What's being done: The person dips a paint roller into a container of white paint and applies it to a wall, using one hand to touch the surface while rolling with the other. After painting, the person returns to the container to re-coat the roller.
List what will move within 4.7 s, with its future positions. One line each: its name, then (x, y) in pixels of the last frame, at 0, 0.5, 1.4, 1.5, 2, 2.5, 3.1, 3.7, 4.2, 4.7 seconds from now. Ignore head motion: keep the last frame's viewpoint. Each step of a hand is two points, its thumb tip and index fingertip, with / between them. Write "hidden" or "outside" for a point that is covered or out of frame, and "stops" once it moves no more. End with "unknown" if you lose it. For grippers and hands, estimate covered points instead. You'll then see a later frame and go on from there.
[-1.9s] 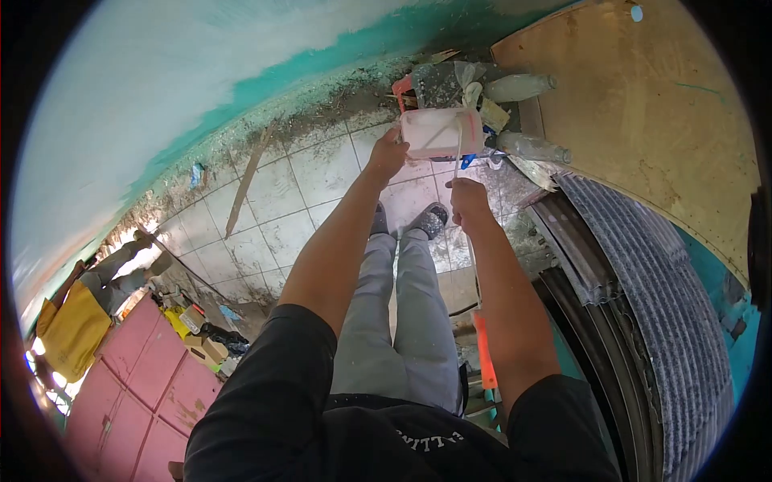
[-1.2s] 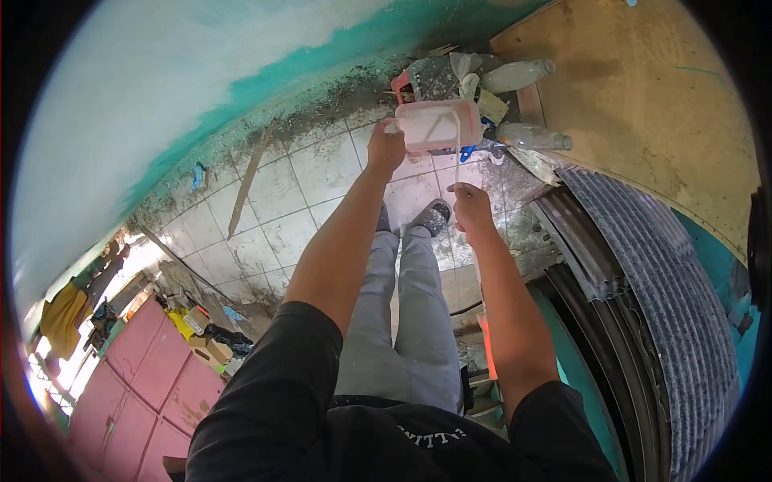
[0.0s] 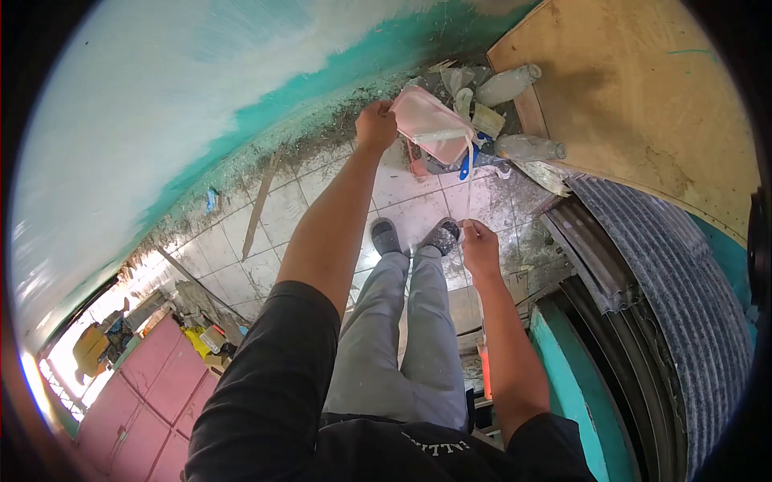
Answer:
long paint roller with orange handle: (468, 219) (468, 214) (445, 243) (423, 237) (157, 372) (67, 374) hidden hidden hidden hidden
left hand: (391, 113)/(388, 104) (379, 113)/(365, 105) (417, 188)/(429, 183) (410, 188)/(423, 179) (51, 309)/(86, 287) unknown
right hand: (465, 225)/(456, 228) (466, 218)/(456, 222) (440, 270)/(429, 264) (431, 279)/(419, 267) (231, 433)/(232, 381) (122, 403)/(116, 381) (107, 381)/(90, 351) (53, 364)/(40, 345) unknown

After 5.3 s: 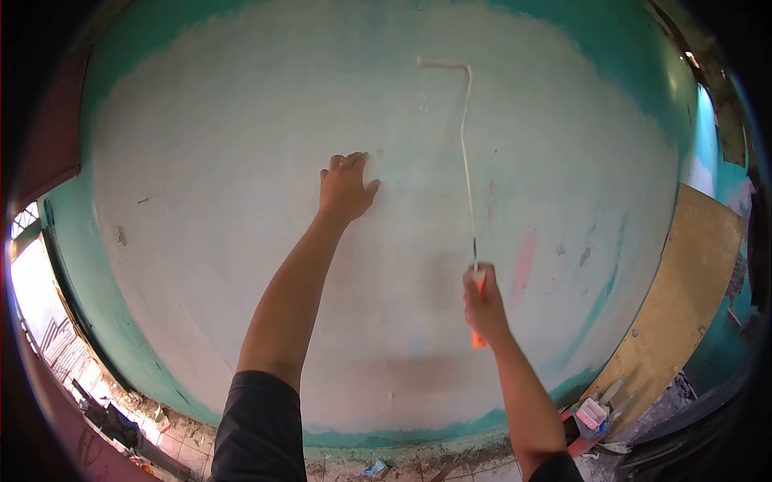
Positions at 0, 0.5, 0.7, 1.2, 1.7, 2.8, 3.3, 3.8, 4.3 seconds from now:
long paint roller with orange handle: (469, 199) (457, 288) (465, 245) (475, 144) (465, 265) (468, 238) (461, 268) (469, 193) (458, 278)
left hand: (374, 185)/(364, 156) (361, 177)/(361, 157) (360, 173)/(361, 158) (354, 172)/(360, 159) (362, 173)/(361, 159) (371, 170)/(367, 158) (377, 173)/(376, 155) (381, 182)/(377, 161) (383, 188)/(377, 168)
right hand: (466, 277)/(470, 274) (445, 372)/(448, 366) (453, 331)/(456, 327) (470, 198)/(471, 207) (454, 348)/(458, 343) (458, 318)/(463, 313) (448, 347)/(454, 340) (458, 264)/(464, 261) (447, 355)/(452, 348)

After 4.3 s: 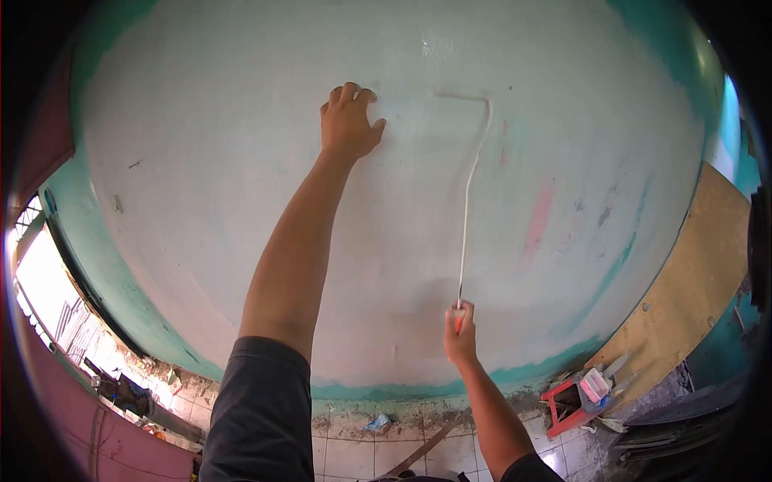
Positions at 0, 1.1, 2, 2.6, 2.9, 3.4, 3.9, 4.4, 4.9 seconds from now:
long paint roller with orange handle: (466, 227) (457, 273) (460, 63) (451, 231) (451, 210) (443, 90) (432, 240) (420, 90) (431, 193)
left hand: (378, 123)/(372, 101) (383, 144)/(374, 99) (373, 148)/(369, 123) (331, 149)/(328, 113) (275, 165)/(261, 131) (259, 172)/(238, 142) (269, 179)/(244, 147) (268, 181)/(243, 148) unknown
right hand: (450, 312)/(456, 305) (449, 356)/(457, 347) (451, 134)/(464, 140) (430, 325)/(439, 318) (433, 302)/(441, 297) (428, 164)/(443, 171) (411, 327)/(421, 321) (410, 163)/(423, 170) (411, 286)/(423, 283)

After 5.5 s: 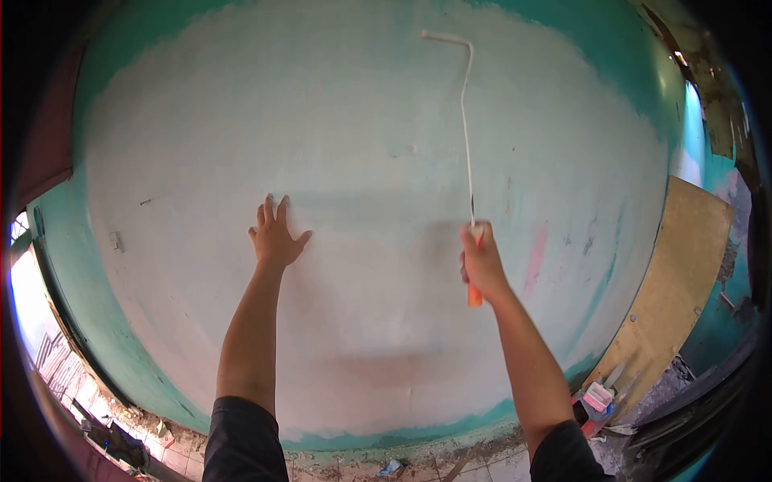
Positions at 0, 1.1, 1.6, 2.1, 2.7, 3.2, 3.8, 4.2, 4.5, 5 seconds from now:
long paint roller with orange handle: (468, 166) (466, 280) (476, 285) (479, 280) (474, 337) (490, 237) (480, 292) (498, 230) (486, 322) (511, 206)
left hand: (306, 236)/(283, 198) (354, 231)/(345, 194) (349, 246)/(341, 214) (353, 247)/(344, 215) (354, 245)/(345, 212) (402, 203)/(397, 161) (409, 193)/(398, 153) (418, 189)/(406, 153) (425, 197)/(407, 163) (436, 207)/(413, 184)
right hand: (463, 227)/(466, 232) (455, 355)/(457, 354) (467, 356)/(472, 352) (471, 353)/(475, 349) (470, 405)/(475, 398) (486, 311)/(489, 306) (470, 364)/(475, 358) (494, 304)/(497, 300) (482, 390)/(488, 384) (507, 269)/(510, 266)

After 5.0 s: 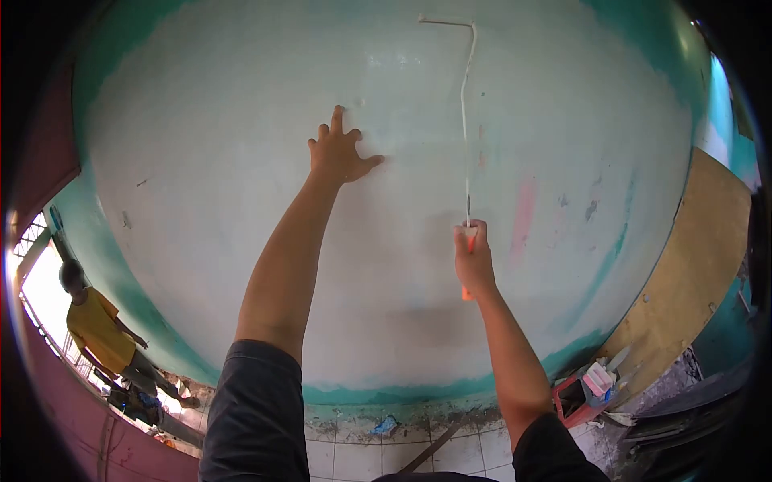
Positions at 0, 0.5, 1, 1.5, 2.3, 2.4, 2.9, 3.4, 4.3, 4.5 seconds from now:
long paint roller with orange handle: (466, 157) (457, 277) (468, 162) (458, 291) (469, 118) (469, 163) (472, 181) (467, 47) (468, 98) (467, 52)
right hand: (457, 229)/(467, 226) (445, 351)/(455, 342) (460, 236)/(467, 236) (449, 364)/(459, 356) (465, 189)/(476, 190) (460, 241)/(473, 236) (462, 262)/(473, 257) (470, 100)/(479, 112) (468, 166)/(480, 134) (469, 104)/(479, 75)

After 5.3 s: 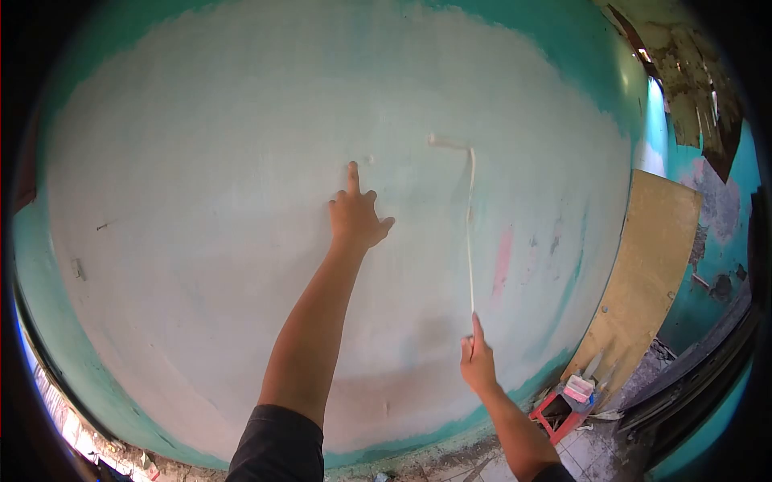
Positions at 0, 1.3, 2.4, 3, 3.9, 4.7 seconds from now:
long paint roller with orange handle: (470, 265) (498, 125) (493, 150) (490, 168) (487, 137) (486, 127)
right hand: (463, 343)/(477, 316) (504, 177)/(509, 144) (497, 206)/(503, 172) (493, 228)/(501, 195) (491, 196)/(500, 163) (484, 186)/(496, 157)

